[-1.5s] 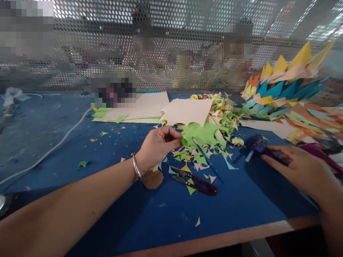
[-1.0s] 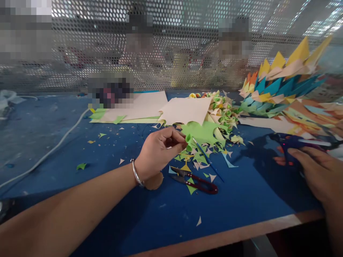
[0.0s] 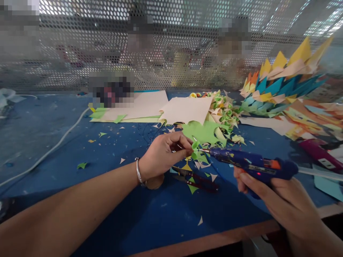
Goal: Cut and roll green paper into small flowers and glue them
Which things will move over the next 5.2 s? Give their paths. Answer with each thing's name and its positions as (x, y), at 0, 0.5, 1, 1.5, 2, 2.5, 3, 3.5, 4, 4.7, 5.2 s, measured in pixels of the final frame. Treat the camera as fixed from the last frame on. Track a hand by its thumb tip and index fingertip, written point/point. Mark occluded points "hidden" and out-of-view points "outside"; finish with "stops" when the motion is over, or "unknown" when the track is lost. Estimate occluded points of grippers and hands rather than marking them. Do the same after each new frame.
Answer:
blue hot glue gun: (256, 166) (255, 169) (252, 168) (251, 168) (250, 168) (252, 168) (251, 168) (265, 163) (257, 146) (258, 152) (258, 152)
small green paper flower: (196, 148) (196, 150) (197, 150) (196, 151) (196, 152) (196, 151) (197, 153) (185, 134) stops
left hand: (192, 152)/(189, 153) (192, 154)/(190, 156) (192, 154)/(190, 157) (192, 155)/(191, 158) (190, 155)/(191, 159) (191, 154)/(190, 158) (192, 156)/(191, 159) (184, 139)/(179, 136) (181, 135)/(178, 134) stops
right hand: (242, 177)/(242, 192) (238, 178)/(242, 194) (237, 176)/(242, 191) (235, 178)/(242, 192) (237, 177)/(244, 195) (237, 177)/(244, 194) (237, 176)/(246, 196) (247, 174)/(256, 188) (254, 150)/(260, 146) (191, 160)/(191, 159) (191, 159)/(190, 160)

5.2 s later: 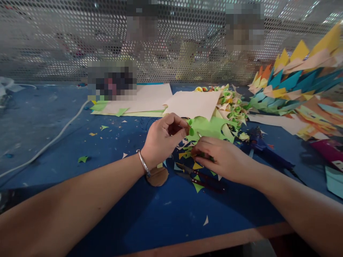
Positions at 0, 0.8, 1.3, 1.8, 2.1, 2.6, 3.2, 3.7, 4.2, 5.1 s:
small green paper flower: (191, 128) (195, 134) (201, 138) stops
left hand: (189, 130)/(186, 130) (192, 136)/(190, 136) (196, 142)/(194, 144) (195, 143)/(195, 145) (193, 142)/(195, 144) (191, 140)/(198, 145) (189, 141)/(196, 146) (190, 142)/(196, 147) (194, 141)/(194, 143) (193, 143)/(196, 146)
right hand: (196, 156)/(195, 157) (213, 139)/(211, 141) (212, 139)/(210, 141) (211, 141)/(208, 142) (210, 141)/(209, 135) (208, 142)/(208, 140) stops

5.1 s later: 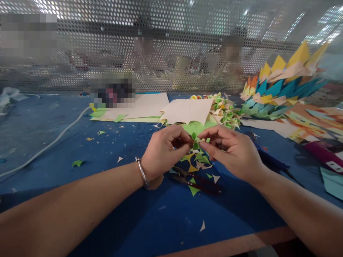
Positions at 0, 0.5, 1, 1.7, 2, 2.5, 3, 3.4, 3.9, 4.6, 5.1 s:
small green paper flower: (195, 140) (196, 143) (194, 141) (229, 113) hidden hidden hidden hidden hidden hidden hidden
green paper sheet with round cutouts: (199, 128) (199, 128) (199, 128) (199, 128) (199, 128) (200, 133) (205, 120) (195, 127) (163, 99) (181, 108) (188, 111)
brown cardboard circle: (154, 183) (154, 183) (154, 183) (154, 183) (154, 183) (154, 183) (154, 183) (154, 183) (154, 183) (155, 184) (186, 138)
left hand: (187, 145)/(190, 147) (190, 147)/(191, 148) (190, 143)/(187, 144) (189, 140)/(186, 140) (180, 133)/(179, 132) (177, 140)/(181, 135) (180, 136)/(176, 113) (180, 129)/(176, 138) (156, 109)/(161, 113) (174, 117)/(179, 121) (181, 122)/(189, 124)
right hand: (200, 145)/(199, 141) (201, 146)/(200, 144) (195, 149)/(200, 148) (232, 112)/(234, 118) (225, 119)/(227, 122) (217, 129)/(218, 129) (233, 112)/(232, 114) (221, 123)/(219, 119) (185, 163)/(183, 155) (156, 198)/(159, 174) (188, 147)/(191, 133)

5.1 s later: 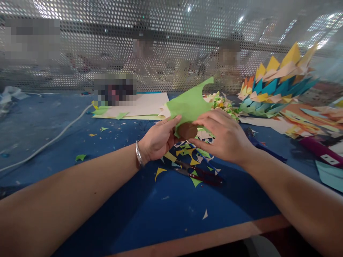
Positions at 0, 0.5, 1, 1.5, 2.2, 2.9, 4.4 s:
green paper sheet with round cutouts: (189, 106) (190, 108) (190, 109) (186, 100) (181, 100) (180, 99) (185, 110)
brown cardboard circle: (187, 131) (189, 130) (189, 130) (185, 122) (184, 123) (182, 122) (188, 132)
red-handled thread snips: (199, 174) (199, 174) (199, 174) (199, 174) (199, 174) (195, 170) (200, 127)
left hand: (182, 116)/(190, 118) (187, 123)/(197, 122) (192, 130)/(199, 125) (188, 123)/(191, 119) (186, 123)/(182, 123) (186, 122)/(181, 122) (192, 130)/(194, 129)
right hand: (190, 140)/(192, 126) (192, 137)/(192, 125) (192, 138)/(191, 125) (195, 130)/(197, 124) (187, 145)/(197, 149) (195, 172)/(198, 170) (187, 142)/(191, 125)

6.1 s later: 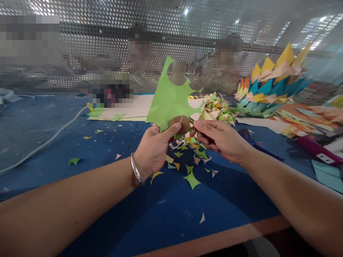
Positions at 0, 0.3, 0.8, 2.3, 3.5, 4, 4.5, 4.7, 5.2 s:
green paper sheet with round cutouts: (171, 100) (171, 100) (173, 104) (182, 97) (179, 97) (174, 97) (190, 105) (192, 105) (195, 105)
brown cardboard circle: (180, 125) (181, 126) (184, 129) (185, 128) (178, 126) (172, 123) (183, 131) stops
left hand: (184, 124)/(175, 127) (186, 125)/(173, 131) (191, 128)/(185, 135) (193, 129)/(169, 145) (187, 124)/(181, 122) (180, 124)/(171, 110) (189, 131)/(180, 115) (190, 131)/(180, 115) (193, 133)/(182, 112)
right hand: (192, 120)/(193, 137) (194, 119)/(195, 138) (193, 121)/(198, 137) (196, 121)/(203, 139) (194, 121)/(199, 139) (194, 122)/(194, 140) (193, 124)/(197, 141) (194, 124)/(199, 142) (192, 126)/(200, 142)

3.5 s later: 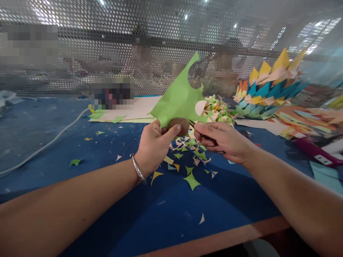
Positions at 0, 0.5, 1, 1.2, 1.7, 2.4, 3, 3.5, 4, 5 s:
green paper sheet with round cutouts: (180, 99) (174, 99) (190, 107) (192, 107) (195, 107) (199, 109) (199, 111) (196, 113) (197, 114) (194, 111)
brown cardboard circle: (178, 128) (173, 125) (183, 132) (184, 132) (185, 133) (186, 135) (186, 136) (187, 138) (187, 138) (185, 132)
red-handled thread snips: (203, 133) (205, 135) (205, 136) (205, 136) (205, 137) (205, 137) (205, 137) (205, 137) (206, 137) (205, 124)
left hand: (187, 126)/(181, 124) (181, 126)/(171, 112) (189, 133)/(180, 117) (190, 132)/(181, 117) (193, 135)/(182, 114) (193, 137)/(180, 118) (194, 138)/(182, 115) (193, 138)/(182, 117) (193, 140)/(184, 117) (194, 131)/(187, 133)
right hand: (194, 122)/(199, 141) (194, 123)/(194, 142) (193, 126)/(197, 142) (194, 125)/(199, 143) (192, 127)/(200, 143) (193, 128)/(201, 143) (192, 129)/(201, 144) (192, 130)/(204, 145) (193, 131)/(204, 145) (190, 136)/(196, 133)

